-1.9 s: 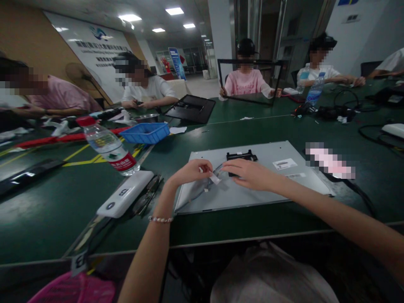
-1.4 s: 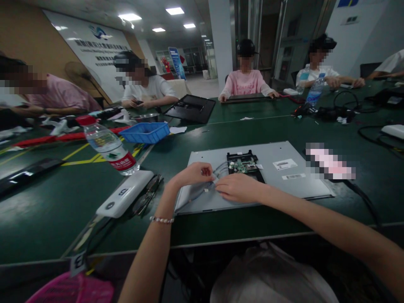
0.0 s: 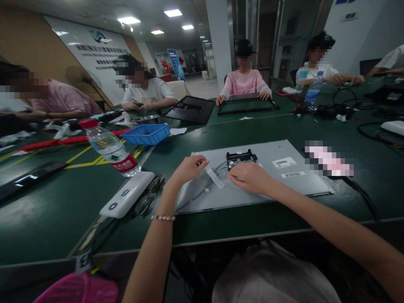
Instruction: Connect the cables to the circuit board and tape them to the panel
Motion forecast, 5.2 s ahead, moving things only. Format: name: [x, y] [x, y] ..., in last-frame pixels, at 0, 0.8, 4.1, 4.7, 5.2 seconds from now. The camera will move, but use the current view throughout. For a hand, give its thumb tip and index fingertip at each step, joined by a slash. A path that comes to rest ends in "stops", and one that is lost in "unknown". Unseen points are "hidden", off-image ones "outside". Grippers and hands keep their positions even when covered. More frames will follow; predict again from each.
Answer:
long white tape strip: [215, 178] [204, 172] stops
left hand: [208, 162]/[208, 164] [203, 166]/[208, 166] [248, 158]/[251, 146] [236, 175]/[229, 148] [235, 175]/[229, 149]
right hand: [231, 178]/[230, 179] [259, 151]/[256, 154] [255, 144]/[252, 145] [249, 146]/[245, 148] [242, 152]/[239, 154]

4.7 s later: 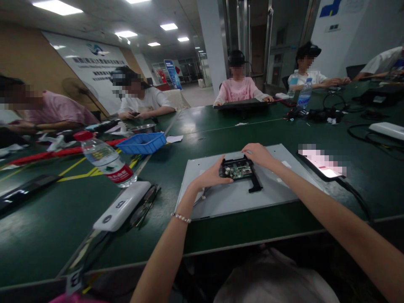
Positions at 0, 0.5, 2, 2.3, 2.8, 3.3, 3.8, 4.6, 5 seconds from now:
small white tape piece: hidden hidden [263, 164] [263, 165] [261, 165] [255, 169] stops
left hand: [232, 182]/[225, 155] [232, 181]/[225, 155] [242, 181]/[247, 170] [241, 180]/[247, 170] [242, 180]/[248, 170] [249, 179]/[256, 169] [248, 179]/[255, 169] [203, 175]/[207, 168] [200, 165]/[199, 165]
right hand: [245, 152]/[242, 154] [238, 158]/[235, 160] [266, 165]/[262, 161] [265, 166]/[264, 162] [265, 166]/[262, 163] [257, 169]/[254, 170] [256, 169]/[254, 168] [256, 166]/[252, 167] [256, 165]/[253, 166]

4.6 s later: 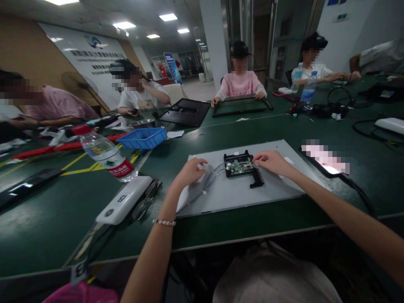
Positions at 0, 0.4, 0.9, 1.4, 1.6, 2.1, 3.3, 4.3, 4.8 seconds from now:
long white tape strip: [201, 167] [203, 170] [212, 178] [212, 178] [212, 179] [212, 180] [211, 179] [212, 180] [209, 176]
left hand: [204, 170]/[208, 164] [200, 160]/[200, 160] [208, 169]/[207, 168] [212, 178]/[211, 170] [211, 180]/[211, 172] [213, 178]/[211, 174] [212, 181]/[211, 175] [209, 171]/[210, 166] [208, 171]/[210, 172]
right hand: [257, 161]/[254, 162] [257, 161]/[254, 162] [257, 160]/[254, 161] [237, 176]/[226, 167] [223, 191]/[214, 186] [220, 201]/[218, 195] [218, 201]/[217, 195] [220, 195]/[219, 196] [236, 165]/[232, 167]

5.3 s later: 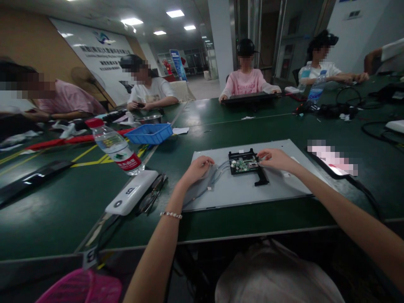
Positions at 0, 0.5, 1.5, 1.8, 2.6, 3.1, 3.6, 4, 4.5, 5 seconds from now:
small white tape piece: [259, 162] [263, 161] [263, 163] [273, 159] [274, 160] [276, 162] [277, 163] stops
left hand: [209, 164]/[214, 165] [210, 160]/[216, 154] [241, 147]/[242, 149] [246, 146]/[245, 149] [242, 170]/[235, 148] stops
right hand: [261, 163]/[257, 157] [266, 160]/[262, 157] [267, 162]/[261, 157] [275, 155]/[269, 150] [273, 158]/[270, 158] [260, 149]/[257, 145] [247, 146]/[247, 148] [263, 145]/[262, 147] [264, 151]/[260, 151] [250, 145]/[248, 147]

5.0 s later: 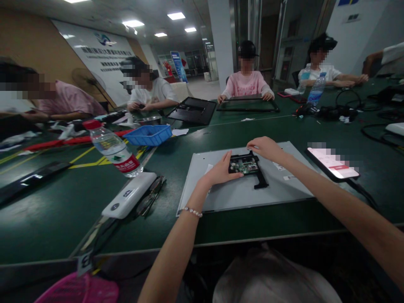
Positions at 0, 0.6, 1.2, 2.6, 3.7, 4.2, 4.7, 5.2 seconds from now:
small white tape piece: [278, 167] hidden hidden [277, 167] [262, 167] stops
left hand: [242, 176]/[232, 150] [242, 176]/[235, 151] [242, 177]/[234, 151] [250, 172]/[256, 167] [259, 175]/[262, 166] [259, 175]/[261, 168] [245, 161]/[246, 151] [212, 164]/[214, 157]
right hand: [250, 148]/[247, 149] [238, 155]/[234, 156] [238, 155]/[235, 156] [277, 164]/[276, 165] [261, 165]/[260, 164] [261, 167]/[259, 166] [263, 159]/[262, 162] [262, 158]/[263, 166]

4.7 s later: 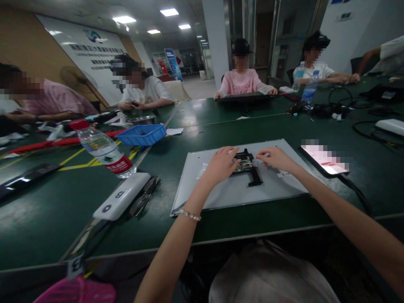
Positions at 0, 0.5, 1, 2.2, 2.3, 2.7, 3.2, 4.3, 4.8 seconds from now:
long white tape strip: [202, 171] [201, 162] [205, 168] [212, 176] [212, 176] [214, 176] [213, 176] stops
left hand: [239, 160]/[240, 149] [207, 163]/[209, 156] [201, 158]/[201, 158] [214, 175]/[212, 172] [214, 176]/[212, 171] [215, 177]/[213, 171] [214, 176]/[213, 171] [211, 166]/[212, 170] [213, 172]/[212, 173]
right hand: [258, 158]/[257, 160] [256, 157]/[257, 164] [256, 157]/[257, 165] [215, 199]/[212, 188] [216, 200]/[212, 189] [216, 200]/[213, 191] [216, 198]/[215, 193] [213, 193]/[207, 190] [216, 192]/[213, 189]

